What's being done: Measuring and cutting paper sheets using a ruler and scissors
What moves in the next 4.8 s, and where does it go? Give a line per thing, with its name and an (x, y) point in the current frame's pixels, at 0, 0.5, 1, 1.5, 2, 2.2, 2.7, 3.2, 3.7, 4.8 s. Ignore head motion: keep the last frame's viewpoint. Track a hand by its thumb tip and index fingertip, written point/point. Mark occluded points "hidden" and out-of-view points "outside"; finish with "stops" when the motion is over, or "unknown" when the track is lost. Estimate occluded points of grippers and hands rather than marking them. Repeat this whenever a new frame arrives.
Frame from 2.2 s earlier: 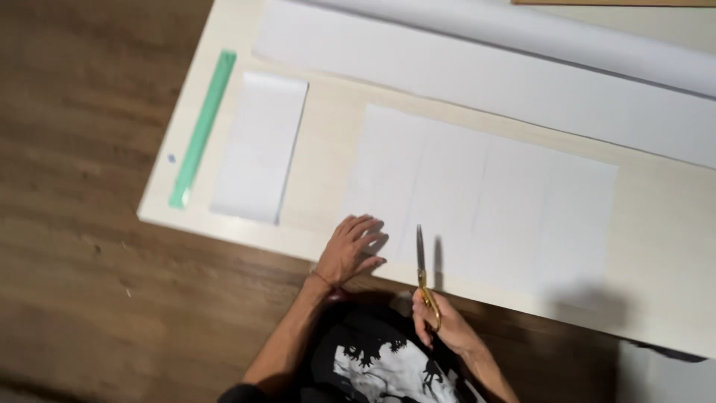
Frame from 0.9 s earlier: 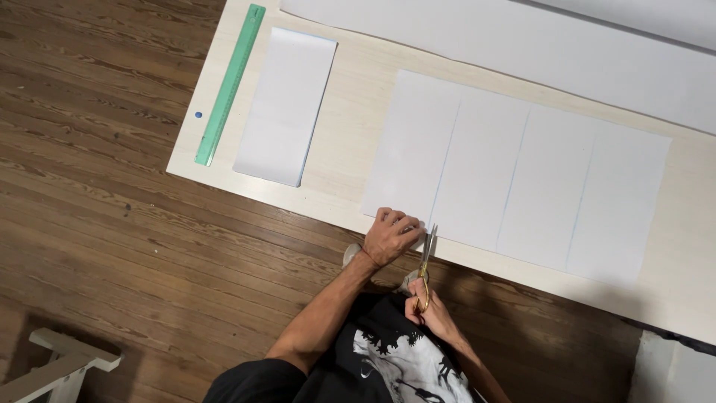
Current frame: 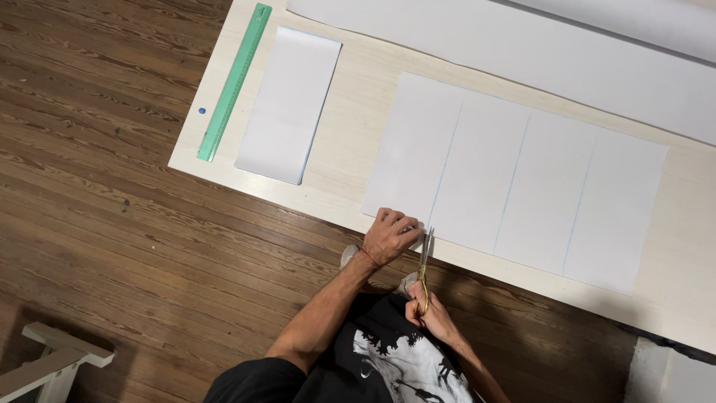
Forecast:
gold-handled scissors: (423, 272) (435, 286) (545, 209) (481, 182) (478, 182) (468, 183) stops
left hand: (424, 233)/(424, 228) (425, 232)/(421, 227) (401, 199)/(392, 167) (399, 208)/(386, 171) stops
right hand: (415, 283)/(411, 311) (434, 309)/(430, 318) (505, 230)/(515, 222) (461, 202)/(470, 198) (459, 204)/(469, 199) (453, 206)/(466, 200) stops

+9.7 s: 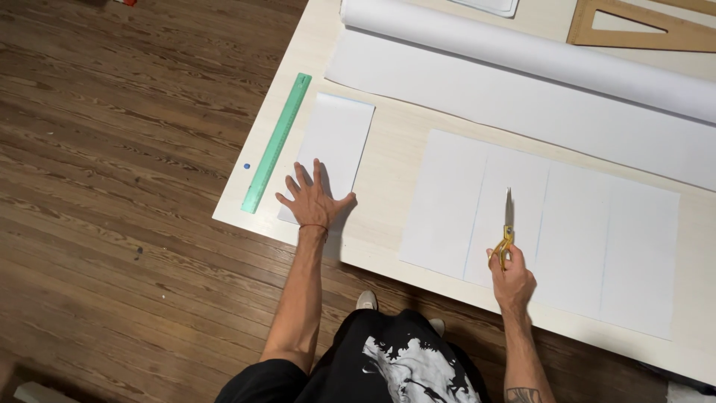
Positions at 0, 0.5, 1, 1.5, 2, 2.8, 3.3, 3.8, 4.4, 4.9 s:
gold-handled scissors: (508, 232) (509, 232) (507, 230) (522, 235) (567, 245) (597, 247) stops
large white sheet with blue lines: (540, 229) (540, 229) (540, 229) (559, 232) (598, 240) (577, 251) stops
stack of narrow white sheets: (327, 160) (326, 160) (326, 160) (330, 163) (362, 175) (343, 165) (347, 167) (342, 163) (345, 171) (364, 187)
left hand: (354, 196)/(316, 161) (355, 195)/(317, 162) (353, 194)/(317, 163) (357, 199)/(319, 166) (391, 213)/(352, 184) (368, 201)/(331, 174) (342, 197)/(311, 171) (339, 202)/(309, 168) (322, 192)/(318, 168) (335, 202)/(338, 201)
right hand: (489, 251)/(504, 246) (490, 251)/(505, 247) (489, 250)/(504, 247) (507, 255)/(524, 250) (555, 267)/(570, 266) (578, 263)/(600, 265) (546, 221)/(552, 221) (360, 183)/(380, 166) (368, 180)/(387, 172) (392, 194)/(398, 192)

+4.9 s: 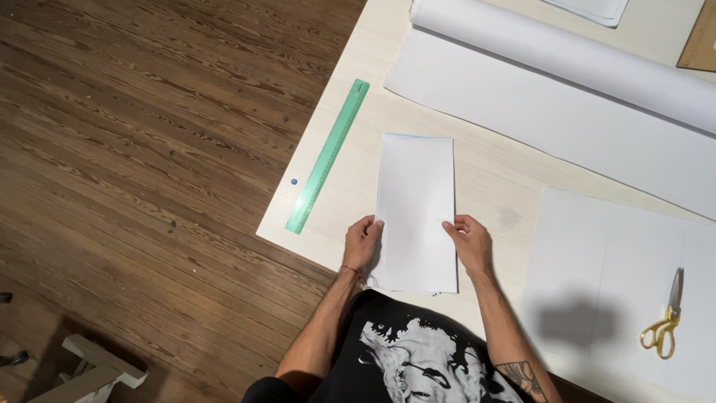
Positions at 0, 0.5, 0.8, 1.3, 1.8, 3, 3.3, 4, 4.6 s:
stack of narrow white sheets: (415, 214) (438, 224) (449, 221) (515, 226) stops
single narrow white sheet: hidden (396, 216) (397, 212) (385, 198) (385, 197) (385, 197) (385, 197) (365, 194) (344, 195)
green plastic ruler: (328, 156) (328, 156) (328, 156) (328, 156) (328, 157) (275, 241) (303, 209) (438, 206) (398, 178)
small blue chalk: (294, 181) (294, 181) (294, 181) (294, 181) hidden (298, 183) (324, 178) (441, 198) (411, 177)
left hand: (381, 222)/(383, 219) (401, 230)/(396, 231) (390, 218)/(390, 220) (357, 198)/(348, 196) (322, 192)/(308, 177) (324, 274)/(290, 245) (342, 259)/(321, 226) (379, 242)/(382, 205) (367, 215)/(363, 171)
right hand: (445, 223)/(450, 220) (463, 239)/(469, 235) (471, 234)/(482, 230) (524, 243)/(548, 231) (578, 250)/(591, 250) (300, 184)/(301, 183) (319, 184)/(319, 179) (439, 204)/(438, 197) (409, 182)/(408, 175)

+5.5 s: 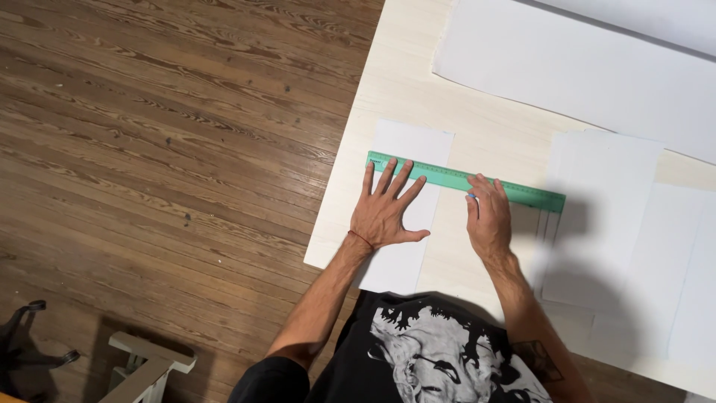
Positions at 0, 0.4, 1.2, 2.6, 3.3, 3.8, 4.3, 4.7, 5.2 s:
small blue chalk: (471, 195) (471, 196) (479, 169) (433, 161) hidden hidden hidden hidden (488, 169)
right hand: (465, 196)/(469, 191) (464, 196)/(467, 191) (479, 169)/(480, 162) (434, 160)/(434, 156) (430, 160)/(432, 157) (430, 159)/(433, 155) (430, 157)/(433, 154) (429, 158)/(432, 154) (493, 168)/(496, 162)

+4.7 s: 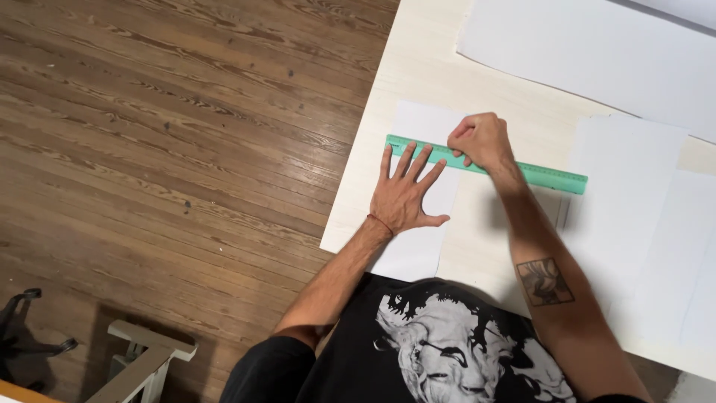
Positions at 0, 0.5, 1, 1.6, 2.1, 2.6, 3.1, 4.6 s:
green plastic ruler: (487, 165) (487, 157) (484, 176) (489, 198) stops
small blue chalk: hidden (508, 153) (456, 211) (455, 128) (483, 171) (499, 186) (483, 156) (457, 171)
left hand: (450, 219)/(445, 161) (453, 214)/(445, 156) (441, 209)/(440, 179) (451, 242)/(443, 203) (441, 241)/(446, 201) stops
right hand: (447, 142)/(450, 138) (514, 152)/(517, 146) (470, 219)/(453, 214) (457, 131)/(456, 132) (484, 171)/(478, 164) (504, 185)/(503, 181) (485, 160)/(486, 152) (458, 174)/(458, 166)

